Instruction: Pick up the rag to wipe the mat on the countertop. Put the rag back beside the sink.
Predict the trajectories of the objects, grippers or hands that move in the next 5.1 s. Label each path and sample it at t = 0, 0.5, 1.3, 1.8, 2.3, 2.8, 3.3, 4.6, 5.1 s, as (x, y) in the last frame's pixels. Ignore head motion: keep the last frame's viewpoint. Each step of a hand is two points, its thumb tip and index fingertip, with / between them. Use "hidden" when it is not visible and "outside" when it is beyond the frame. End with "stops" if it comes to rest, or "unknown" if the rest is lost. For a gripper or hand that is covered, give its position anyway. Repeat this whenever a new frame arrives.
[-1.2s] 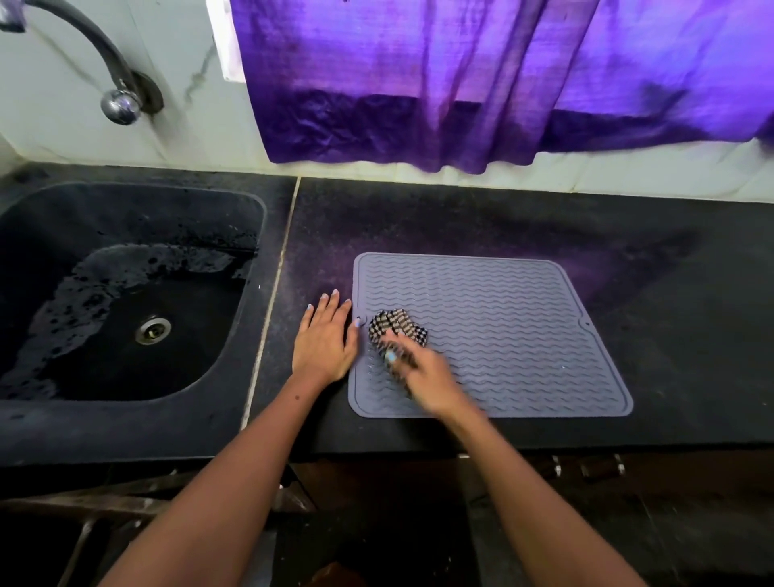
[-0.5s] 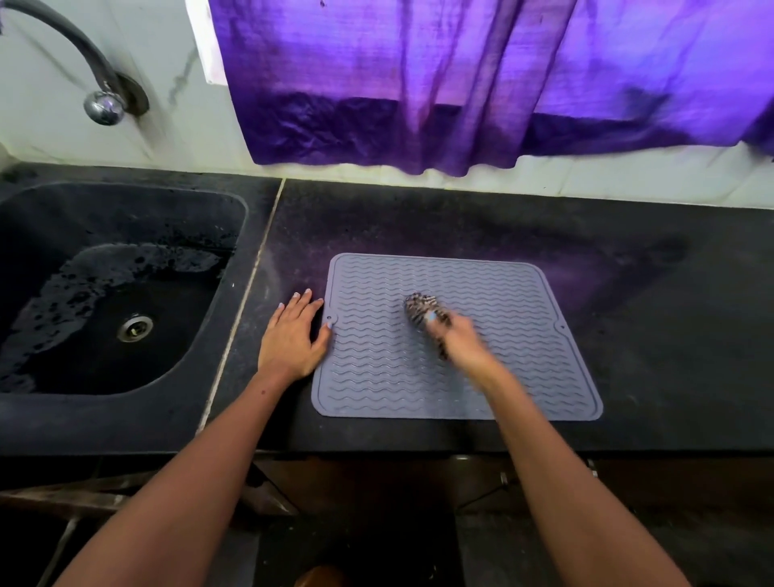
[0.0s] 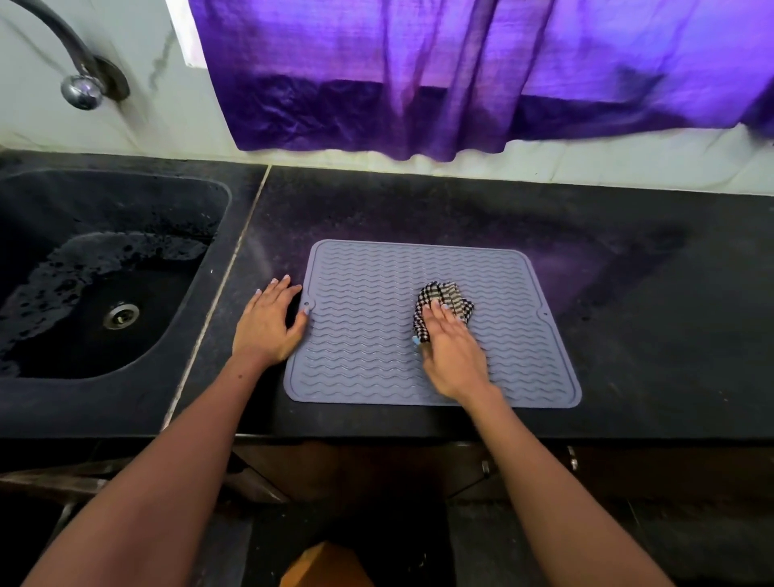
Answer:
black and white checkered rag: (443, 309) (479, 311) (527, 312) (542, 347) (482, 306) (418, 320) (353, 332) outside outside
left hand: (307, 308)/(298, 285) (308, 307)/(297, 287) (309, 308)/(297, 287) (309, 307)/(297, 286) (304, 309)/(295, 286) (298, 316)/(293, 295) (306, 353)/(295, 302) outside outside
right hand: (422, 341)/(426, 300) (458, 333)/(466, 295) (506, 342)/(511, 303) (516, 370)/(525, 333) (466, 324)/(474, 293) (408, 302)/(405, 309) (334, 322)/(340, 332) outside (13, 157)/outside

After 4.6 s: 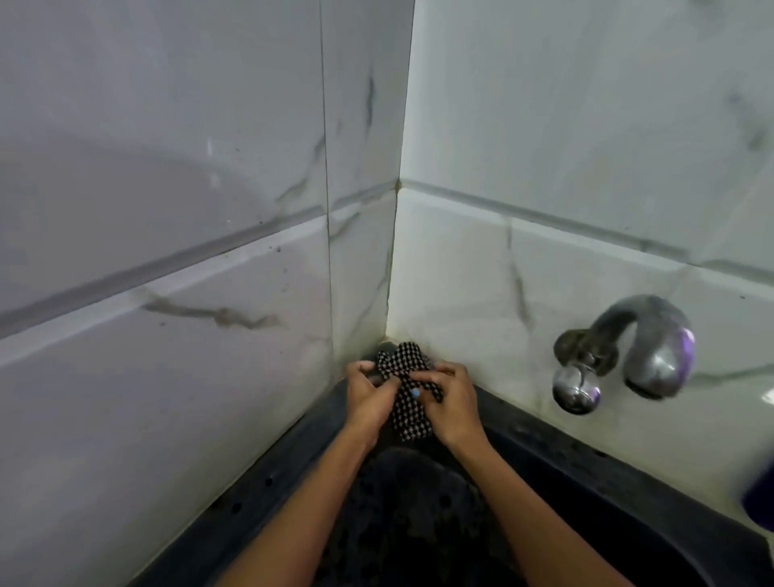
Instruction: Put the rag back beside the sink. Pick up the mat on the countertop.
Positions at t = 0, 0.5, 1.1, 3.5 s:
black and white checkered rag: (408, 386) (392, 359) (399, 368) (399, 368)
left hand: (395, 377)/(376, 365) (384, 367)/(379, 351) (511, 528)/(476, 471) unknown
right hand: (417, 393)/(410, 378) (405, 372)/(396, 347) (636, 581)/(618, 527) outside

